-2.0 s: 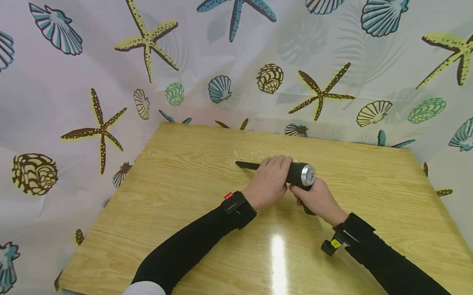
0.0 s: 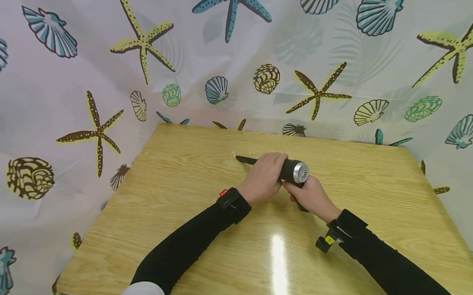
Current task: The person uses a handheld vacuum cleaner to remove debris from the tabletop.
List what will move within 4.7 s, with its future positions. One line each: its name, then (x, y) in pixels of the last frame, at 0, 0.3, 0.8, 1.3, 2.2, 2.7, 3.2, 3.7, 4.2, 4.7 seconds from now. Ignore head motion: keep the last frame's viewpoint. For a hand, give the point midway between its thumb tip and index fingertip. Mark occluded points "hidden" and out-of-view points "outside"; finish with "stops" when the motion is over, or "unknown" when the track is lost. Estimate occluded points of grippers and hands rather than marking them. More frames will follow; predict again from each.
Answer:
black and silver handheld vacuum cleaner: (289, 170) (287, 169) (285, 168) (283, 167) (286, 169) (291, 171) (296, 174) (303, 179) (308, 183) (313, 186)
left hand: (283, 165) (282, 164) (280, 162) (278, 161) (280, 162) (285, 165) (289, 168) (295, 173) (298, 177) (303, 179)
right hand: (283, 178) (282, 176) (280, 175) (278, 174) (279, 175) (284, 178) (290, 181) (296, 185) (300, 189) (305, 192)

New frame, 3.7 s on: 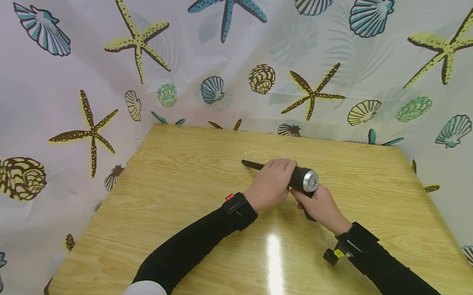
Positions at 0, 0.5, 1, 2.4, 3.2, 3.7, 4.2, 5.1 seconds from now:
black and silver handheld vacuum cleaner: (298, 178) (303, 182) (308, 185) (321, 192) (325, 190) (322, 187) (319, 185) (323, 188)
left hand: (290, 172) (293, 176) (298, 178) (309, 185) (314, 183) (313, 181) (311, 179) (314, 182)
right hand: (291, 184) (295, 188) (301, 191) (311, 197) (315, 196) stops

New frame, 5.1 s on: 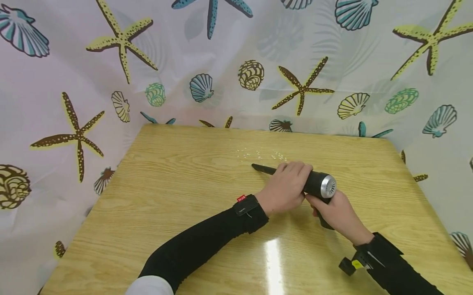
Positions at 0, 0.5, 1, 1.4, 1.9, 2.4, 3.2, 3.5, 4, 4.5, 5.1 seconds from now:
black and silver handheld vacuum cleaner: (314, 184) (323, 188) (330, 192) (335, 196) (336, 196) (335, 194) (327, 189) (325, 189) (326, 190) (328, 191) (337, 194)
left hand: (305, 178) (312, 183) (318, 186) (322, 188) (325, 188) (323, 186) (316, 182) (314, 181) (315, 181) (318, 183) (326, 186)
right hand: (305, 189) (313, 194) (320, 197) (324, 200) (326, 199) (324, 198) (316, 195) (315, 194) (316, 195) (318, 196) (328, 198)

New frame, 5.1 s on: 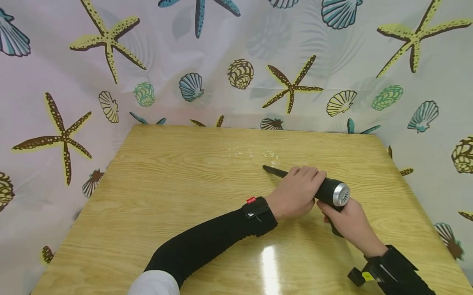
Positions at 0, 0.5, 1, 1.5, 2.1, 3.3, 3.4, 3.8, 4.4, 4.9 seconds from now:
black and silver handheld vacuum cleaner: (327, 190) (334, 194) (338, 195) (338, 193) (336, 191) (343, 190) (342, 190) (338, 188) (335, 186) (334, 186)
left hand: (316, 183) (322, 185) (327, 186) (325, 185) (325, 184) (332, 182) (331, 181) (327, 180) (324, 179) (324, 178)
right hand: (317, 194) (324, 197) (327, 197) (327, 197) (326, 195) (332, 194) (331, 194) (328, 192) (325, 191) (324, 191)

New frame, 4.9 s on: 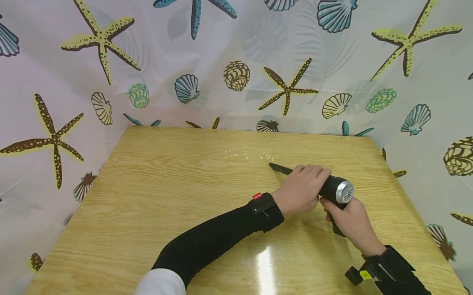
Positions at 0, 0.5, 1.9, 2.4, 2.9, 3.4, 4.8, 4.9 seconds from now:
black and silver handheld vacuum cleaner: (330, 188) (330, 186) (327, 180) (324, 179) stops
right hand: (320, 193) (320, 191) (318, 186) (315, 185) stops

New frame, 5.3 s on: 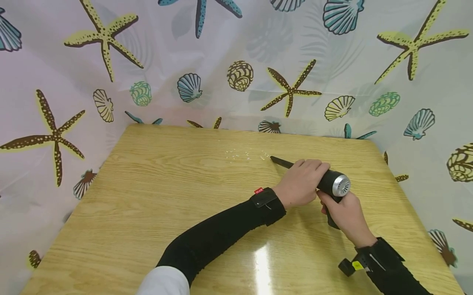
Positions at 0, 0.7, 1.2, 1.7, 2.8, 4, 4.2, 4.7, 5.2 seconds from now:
black and silver handheld vacuum cleaner: (328, 182) (325, 179) (322, 177) stops
left hand: (321, 176) (318, 173) (316, 171) (314, 170) (313, 169) (311, 174) (311, 172) stops
right hand: (318, 187) (315, 185) (312, 183) stops

